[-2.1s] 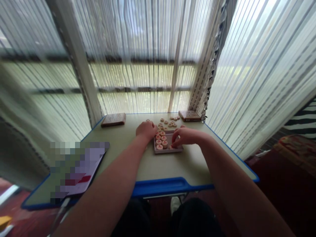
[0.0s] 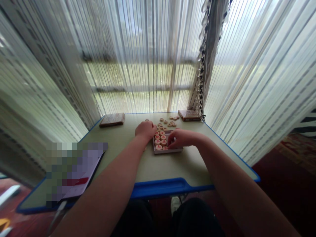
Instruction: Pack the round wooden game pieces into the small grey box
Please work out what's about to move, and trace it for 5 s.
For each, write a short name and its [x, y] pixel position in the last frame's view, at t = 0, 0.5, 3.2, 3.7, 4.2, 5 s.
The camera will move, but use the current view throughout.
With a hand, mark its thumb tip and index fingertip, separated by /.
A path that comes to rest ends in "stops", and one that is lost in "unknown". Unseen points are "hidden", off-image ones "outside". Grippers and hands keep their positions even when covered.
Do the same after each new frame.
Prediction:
round wooden piece with red character: hidden hidden hidden [186, 134] [182, 134] [172, 138]
right hand: [170, 148]/[169, 147] [173, 126]/[173, 122] unknown

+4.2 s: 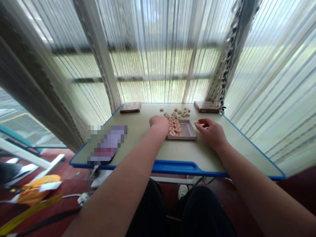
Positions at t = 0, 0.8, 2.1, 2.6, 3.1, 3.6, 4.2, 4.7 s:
round wooden piece with red character: [197, 124] [186, 124] [184, 128] [176, 128] [176, 128] [178, 127] stops
right hand: [198, 124]/[198, 122] [186, 128]/[185, 126] [185, 133]/[184, 132] [180, 134]/[179, 134] [180, 135]/[179, 135] [180, 128]/[179, 127] [192, 117]/[187, 116] [196, 119]/[189, 111]

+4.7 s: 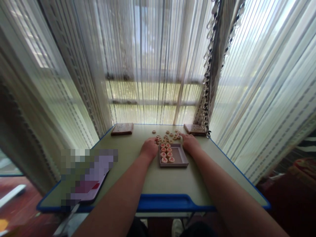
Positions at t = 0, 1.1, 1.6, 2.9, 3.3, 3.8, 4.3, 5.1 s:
left hand: [154, 145]/[159, 140] [149, 143]/[152, 138] [150, 144]/[154, 141] [151, 141]/[155, 137] [150, 141]/[153, 138] [154, 142]/[157, 142] stops
right hand: [186, 142]/[179, 135] [172, 145]/[170, 145] [168, 146]/[166, 147] [171, 144]/[169, 144] [179, 142]/[174, 134] [176, 144]/[173, 141] [176, 143]/[177, 144] [177, 143]/[177, 141]

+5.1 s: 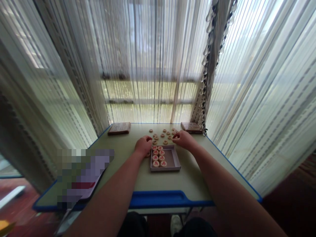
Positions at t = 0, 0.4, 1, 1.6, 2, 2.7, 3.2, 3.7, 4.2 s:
round wooden piece with dark character: [174, 139] [169, 150] stops
right hand: [173, 141]/[173, 139] [170, 153]/[169, 151] [171, 151]/[170, 150] [169, 147]/[172, 147] [175, 134]/[173, 132] [171, 138]/[170, 138] [175, 134]/[173, 133] [166, 131]/[169, 128] [163, 133]/[162, 134]

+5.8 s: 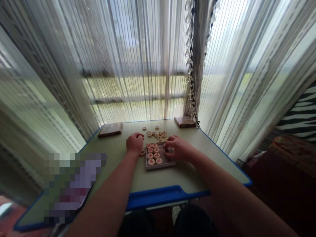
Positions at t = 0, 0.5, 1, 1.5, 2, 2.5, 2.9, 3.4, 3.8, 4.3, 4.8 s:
right hand: [167, 154]/[165, 151] [168, 153]/[165, 151] [168, 151]/[166, 150] [169, 144]/[167, 143] [172, 144]/[171, 142] [173, 146]/[170, 142] [173, 139]/[168, 139] [165, 140]/[159, 138] [164, 139]/[161, 138] [156, 137]/[157, 135] [156, 133]/[157, 131]

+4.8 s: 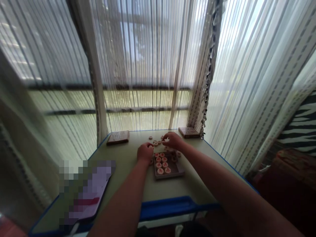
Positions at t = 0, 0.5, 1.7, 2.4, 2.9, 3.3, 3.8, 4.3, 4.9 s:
round wooden piece with dark character: [163, 141] [174, 155] stops
left hand: [150, 146]/[153, 146] [152, 146]/[155, 146] [151, 147]/[154, 147] [151, 147]/[154, 147] [150, 147]/[153, 147] [151, 147]/[154, 147] [151, 146]/[154, 146] [150, 145]/[153, 145] [148, 143]/[145, 136]
right hand: [163, 142]/[163, 140] [174, 158]/[175, 155] [174, 160]/[174, 155] [175, 160]/[174, 155] [179, 153]/[178, 152] [179, 154]/[177, 153] [180, 147]/[174, 146] [178, 147]/[174, 147] [159, 141]/[159, 139]

